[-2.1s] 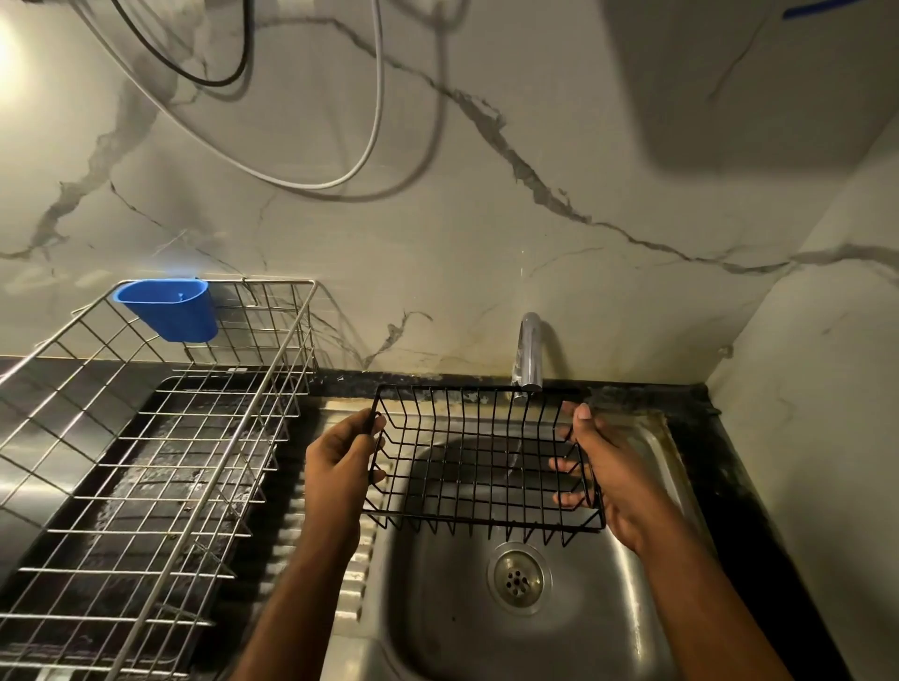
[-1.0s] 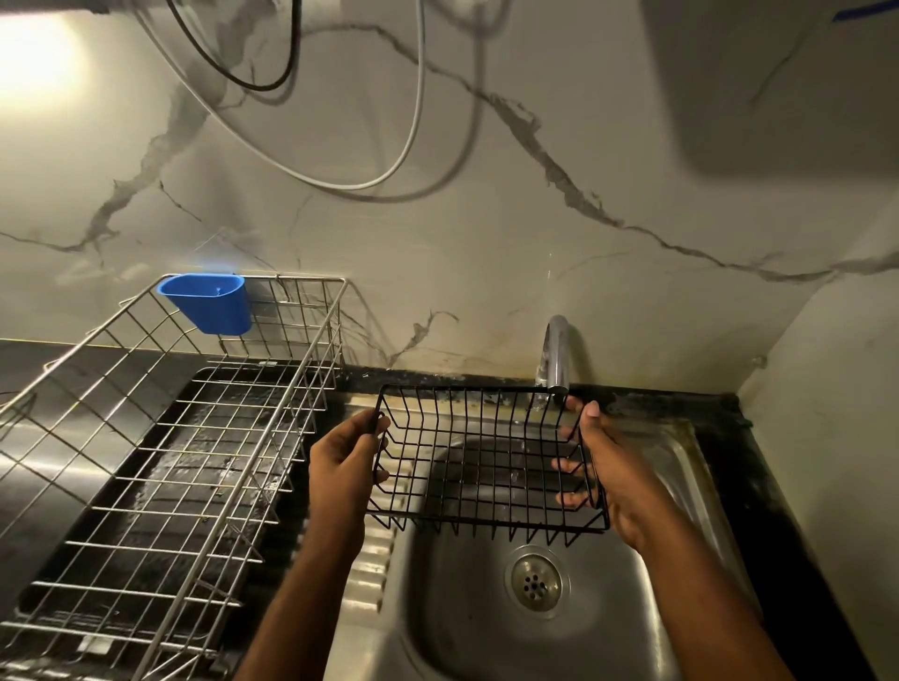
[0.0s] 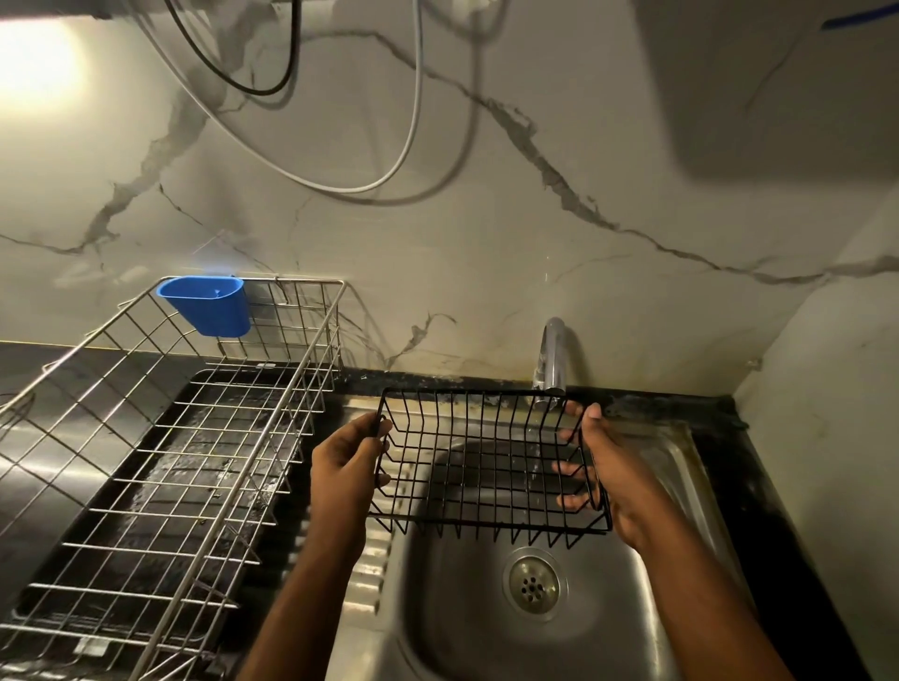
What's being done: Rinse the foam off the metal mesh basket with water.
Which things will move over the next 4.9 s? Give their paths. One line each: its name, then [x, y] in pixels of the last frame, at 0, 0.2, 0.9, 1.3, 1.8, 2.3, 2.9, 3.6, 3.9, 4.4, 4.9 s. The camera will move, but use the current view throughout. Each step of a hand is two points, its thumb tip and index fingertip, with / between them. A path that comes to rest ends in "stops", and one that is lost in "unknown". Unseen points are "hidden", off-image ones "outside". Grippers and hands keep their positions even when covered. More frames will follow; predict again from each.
black wire mesh basket: [487, 466] [486, 465] [473, 467] [471, 467] [467, 468] [466, 473] [476, 471] [470, 484] stops
left hand: [379, 443]/[387, 416] [375, 442]/[383, 415] [362, 447]/[366, 416] [360, 446]/[363, 416] [357, 452]/[359, 420] [362, 442]/[355, 431] [373, 442]/[365, 411] [370, 473]/[372, 447] [364, 478]/[373, 457] [367, 489]/[381, 473] [366, 502]/[377, 486]
right hand: [592, 404]/[566, 401] [588, 403]/[565, 401] [576, 402]/[552, 401] [577, 403]/[552, 401] [572, 401]/[546, 398] [576, 397]/[537, 402] [560, 441]/[562, 410] [563, 428]/[560, 396] [559, 426]/[557, 397] [565, 442]/[562, 441] [558, 421]/[553, 405]

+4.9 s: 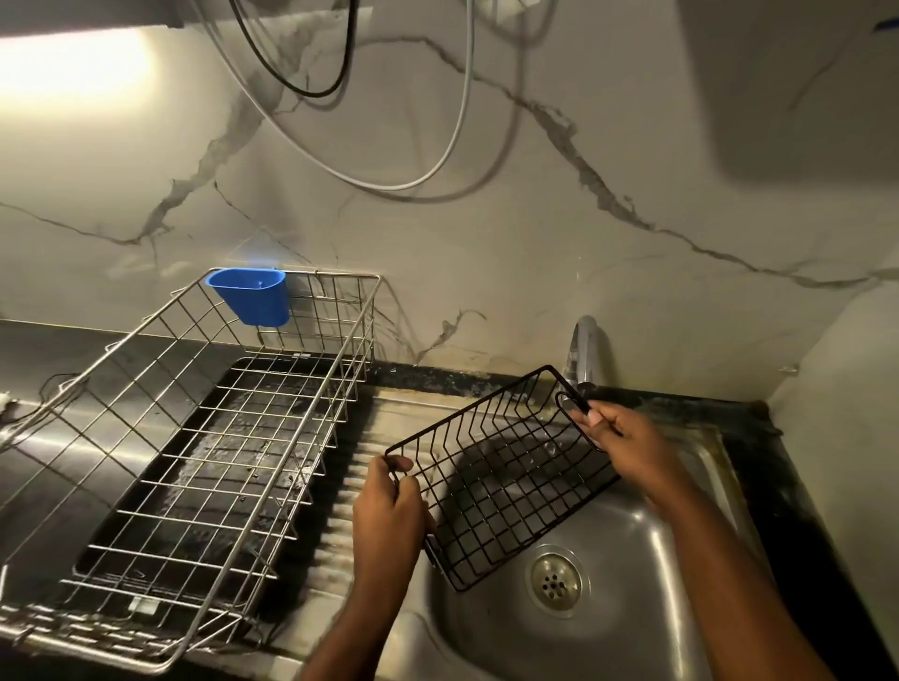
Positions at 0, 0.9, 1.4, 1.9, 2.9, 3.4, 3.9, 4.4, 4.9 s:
black wire mesh basket: [503, 473] [504, 474] [489, 467] [481, 468] [499, 469] [486, 458] [491, 466] [492, 463] [487, 451]
left hand: [402, 483]/[414, 468] [401, 481]/[413, 469] [386, 476]/[399, 463] [379, 484]/[392, 465] [398, 486]/[409, 464] [386, 470]/[397, 462] [391, 477]/[403, 463] [389, 470]/[399, 456] [412, 490]/[409, 471]
right hand: [588, 416]/[584, 401] [595, 393]/[565, 400] [561, 384]/[538, 397] [564, 370]/[539, 374] [563, 393]/[542, 419] [571, 400]/[543, 407] [572, 393]/[549, 393] [559, 402]/[534, 433] [596, 398]/[560, 394]

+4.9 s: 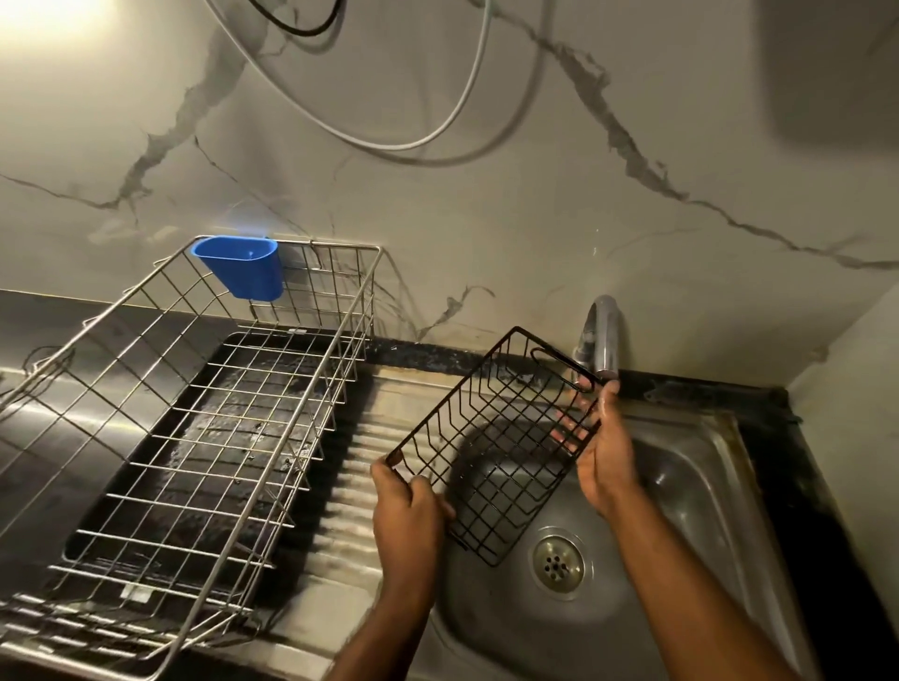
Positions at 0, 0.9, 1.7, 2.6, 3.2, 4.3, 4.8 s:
black wire mesh basket: [496, 441] [544, 496] [531, 466] [527, 452] [536, 479] [553, 483] [567, 475]
left hand: [416, 482]/[412, 462] [501, 459]/[498, 455] [491, 449]/[466, 428] [476, 445]/[470, 423] [475, 470]/[522, 516] [509, 434]/[552, 456] [530, 440]/[549, 465]
right hand: [614, 386]/[574, 380] [601, 379]/[561, 385] [581, 371]/[563, 348] [581, 379]/[551, 377] [593, 402]/[581, 375] [581, 399]/[589, 395] [587, 398]/[615, 378]

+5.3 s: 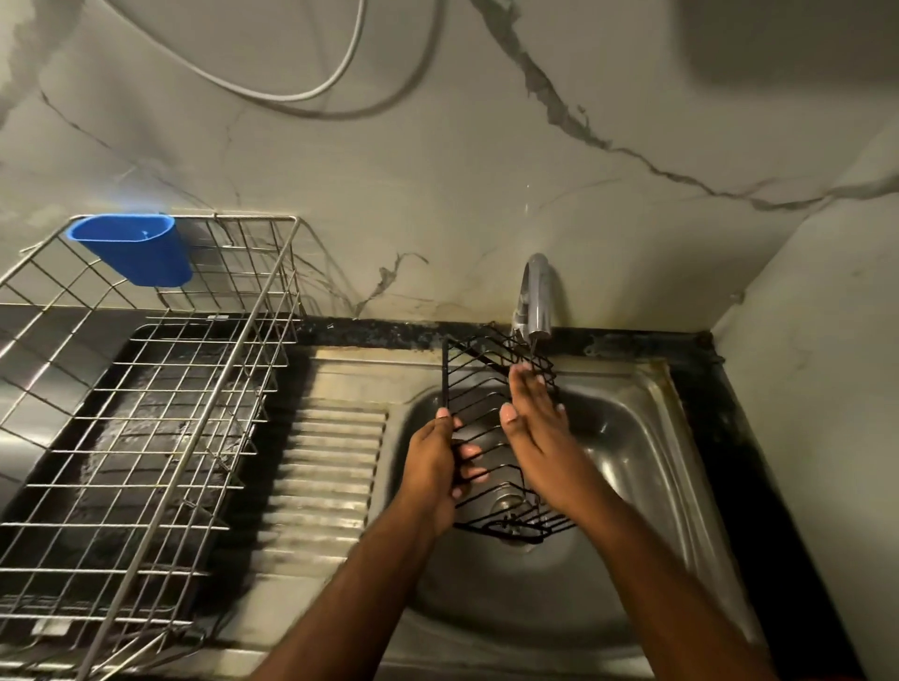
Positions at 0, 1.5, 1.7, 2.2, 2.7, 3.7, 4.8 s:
black wire mesh basket: [503, 440] [463, 413] [478, 405] [496, 400] [466, 376] [439, 364] [452, 356]
left hand: [445, 409]/[464, 427] [464, 360]/[420, 387] [435, 334]/[418, 342] [438, 379]/[424, 371] [387, 349]/[399, 359] [348, 351]/[370, 372] [361, 343]/[383, 361]
right hand: [505, 409]/[519, 364] [525, 372]/[523, 366] [555, 369]/[543, 367] [581, 377]/[572, 385] [558, 351]/[565, 338] [531, 349]/[526, 321] [538, 343]/[547, 310]

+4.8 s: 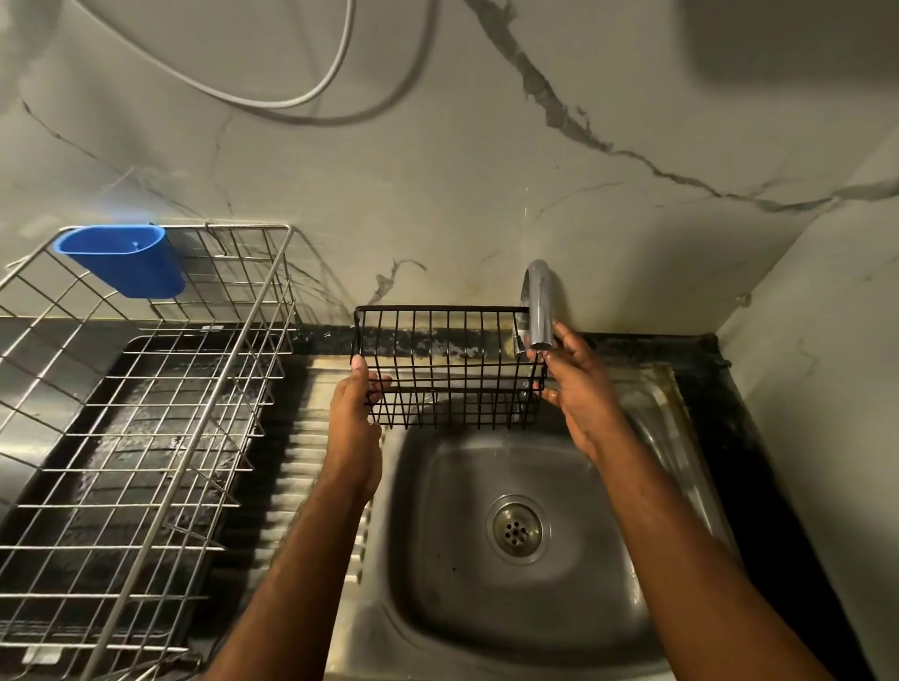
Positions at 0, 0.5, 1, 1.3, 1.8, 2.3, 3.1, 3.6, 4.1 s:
black wire mesh basket: [451, 368] [449, 364] [447, 359] [447, 359] [450, 359] [465, 361] [463, 354] [468, 353] [472, 350]
left hand: [356, 357]/[380, 374] [355, 358]/[380, 375] [346, 361]/[378, 375] [342, 357]/[379, 367] [346, 356]/[379, 370] [354, 351]/[397, 360] [355, 345]/[391, 355] [371, 339]/[401, 356] [373, 346]/[404, 356]
right hand: [540, 353]/[549, 318] [539, 351]/[548, 315] [541, 351]/[547, 311] [539, 350]/[550, 309] [548, 352]/[554, 312] [559, 339]/[566, 314] [549, 346]/[565, 314] stops

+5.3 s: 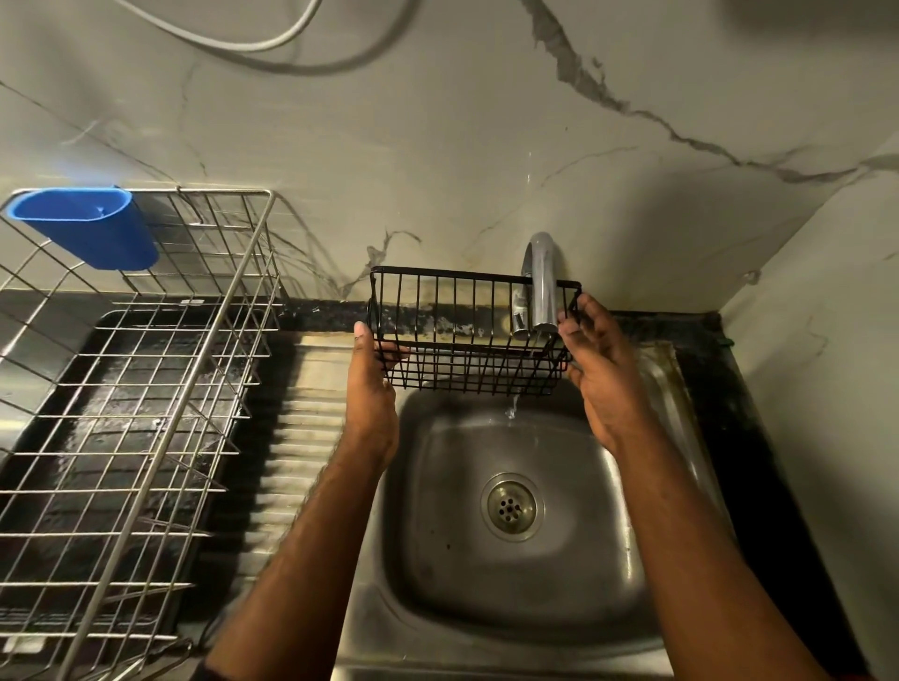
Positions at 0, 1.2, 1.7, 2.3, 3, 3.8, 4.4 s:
black wire mesh basket: [473, 333] [480, 326] [483, 325] [503, 330] [503, 330] [521, 333] [520, 331]
left hand: [352, 322]/[392, 330] [351, 320]/[394, 330] [348, 317]/[373, 333] [414, 310]/[421, 327] [411, 308]/[420, 328] [426, 310]/[439, 333] [420, 316]/[433, 324]
right hand: [564, 324]/[581, 294] [572, 314]/[583, 286] [577, 316]/[588, 286] [595, 322]/[604, 296] [597, 318]/[593, 301] [618, 326]/[613, 311] [612, 327]/[608, 316]

